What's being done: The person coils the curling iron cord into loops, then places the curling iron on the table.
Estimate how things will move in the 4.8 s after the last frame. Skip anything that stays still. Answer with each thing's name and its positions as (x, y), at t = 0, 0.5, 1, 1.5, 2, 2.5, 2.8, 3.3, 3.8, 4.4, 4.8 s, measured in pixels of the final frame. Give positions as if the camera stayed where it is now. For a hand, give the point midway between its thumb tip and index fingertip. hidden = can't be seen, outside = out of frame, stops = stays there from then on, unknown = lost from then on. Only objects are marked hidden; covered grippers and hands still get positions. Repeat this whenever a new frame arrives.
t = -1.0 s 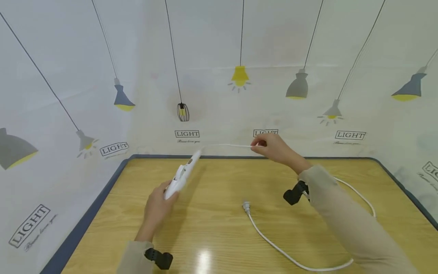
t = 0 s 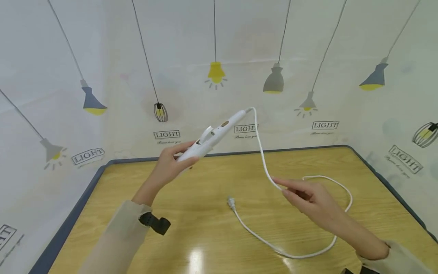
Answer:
white curling iron with power cord: (208, 142) (210, 153) (218, 184) (222, 207) (217, 203) (208, 185) (206, 178) (204, 166) (212, 177) (220, 202) (222, 213)
left hand: (199, 149) (199, 157) (200, 183) (201, 202) (202, 199) (198, 185) (196, 179) (192, 172) (197, 181) (200, 200) (200, 208)
right hand: (275, 182) (260, 183) unknown

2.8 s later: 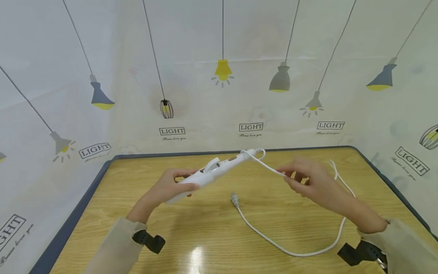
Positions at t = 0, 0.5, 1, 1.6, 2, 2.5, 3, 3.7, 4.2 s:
white curling iron with power cord: (212, 174) (210, 163) (217, 174) (225, 198) (227, 210) (227, 213) (222, 195) (216, 172) (215, 169)
left hand: (201, 175) (198, 168) (203, 177) (206, 196) (206, 204) (210, 206) (212, 193) (206, 175) (203, 175)
right hand: (278, 174) (280, 181) (268, 181) (260, 173) (260, 166) (257, 164) (262, 167) (272, 177) (276, 173)

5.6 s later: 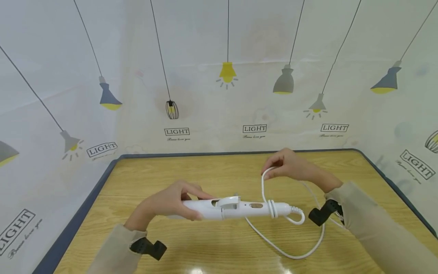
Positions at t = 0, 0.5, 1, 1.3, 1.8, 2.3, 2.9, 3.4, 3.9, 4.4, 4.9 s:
white curling iron with power cord: (229, 209) (227, 205) (222, 189) (219, 179) (214, 169) (214, 170) (222, 188) (227, 206) (229, 220) (227, 217) (223, 198)
left hand: (210, 204) (214, 201) (212, 190) (210, 183) (202, 176) (201, 177) (206, 191) (207, 203) (210, 213) (214, 213) (214, 199)
right hand: (261, 174) (261, 178) (264, 177) (261, 171) (267, 172) (273, 177) (262, 177) (255, 176) stops

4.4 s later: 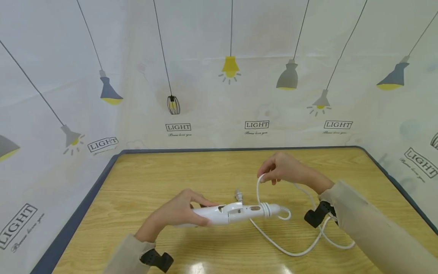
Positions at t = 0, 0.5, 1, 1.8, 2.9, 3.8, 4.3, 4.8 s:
white curling iron with power cord: (229, 214) (224, 195) (218, 180) (214, 169) (230, 208) (229, 209) (225, 197) (222, 193)
left hand: (216, 209) (216, 196) (208, 184) (202, 177) (210, 205) (215, 206) (217, 197) (214, 195)

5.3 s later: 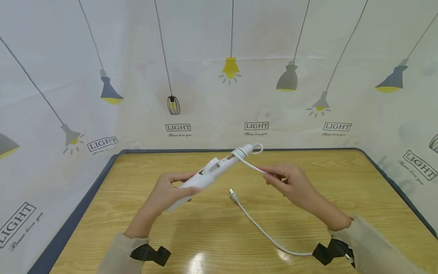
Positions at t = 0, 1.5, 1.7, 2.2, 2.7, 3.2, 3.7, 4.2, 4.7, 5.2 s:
white curling iron with power cord: (211, 174) (227, 190) (229, 200) (232, 219) (230, 211) (225, 194) (224, 184) (215, 172) (210, 164) (221, 173)
left hand: (201, 179) (209, 193) (209, 200) (212, 213) (217, 208) (217, 196) (216, 188) (205, 178) (198, 172) (205, 181)
right hand: (259, 171) (260, 170) (256, 173) (257, 179) (258, 178) (262, 177) (259, 177) (262, 171) (268, 174) (266, 170)

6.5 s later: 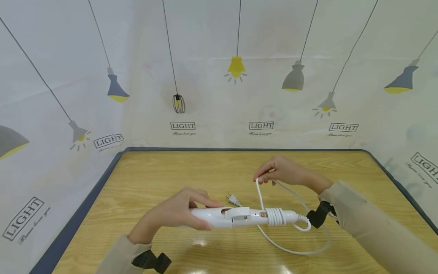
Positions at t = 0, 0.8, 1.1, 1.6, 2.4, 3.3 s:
white curling iron with power cord: (236, 218) (231, 203) (226, 192) (224, 178) (215, 165) (221, 167)
left hand: (218, 212) (218, 201) (215, 194) (213, 184) (202, 172) (206, 176)
right hand: (254, 178) (257, 173) (258, 171) (253, 171) (263, 169) (267, 173)

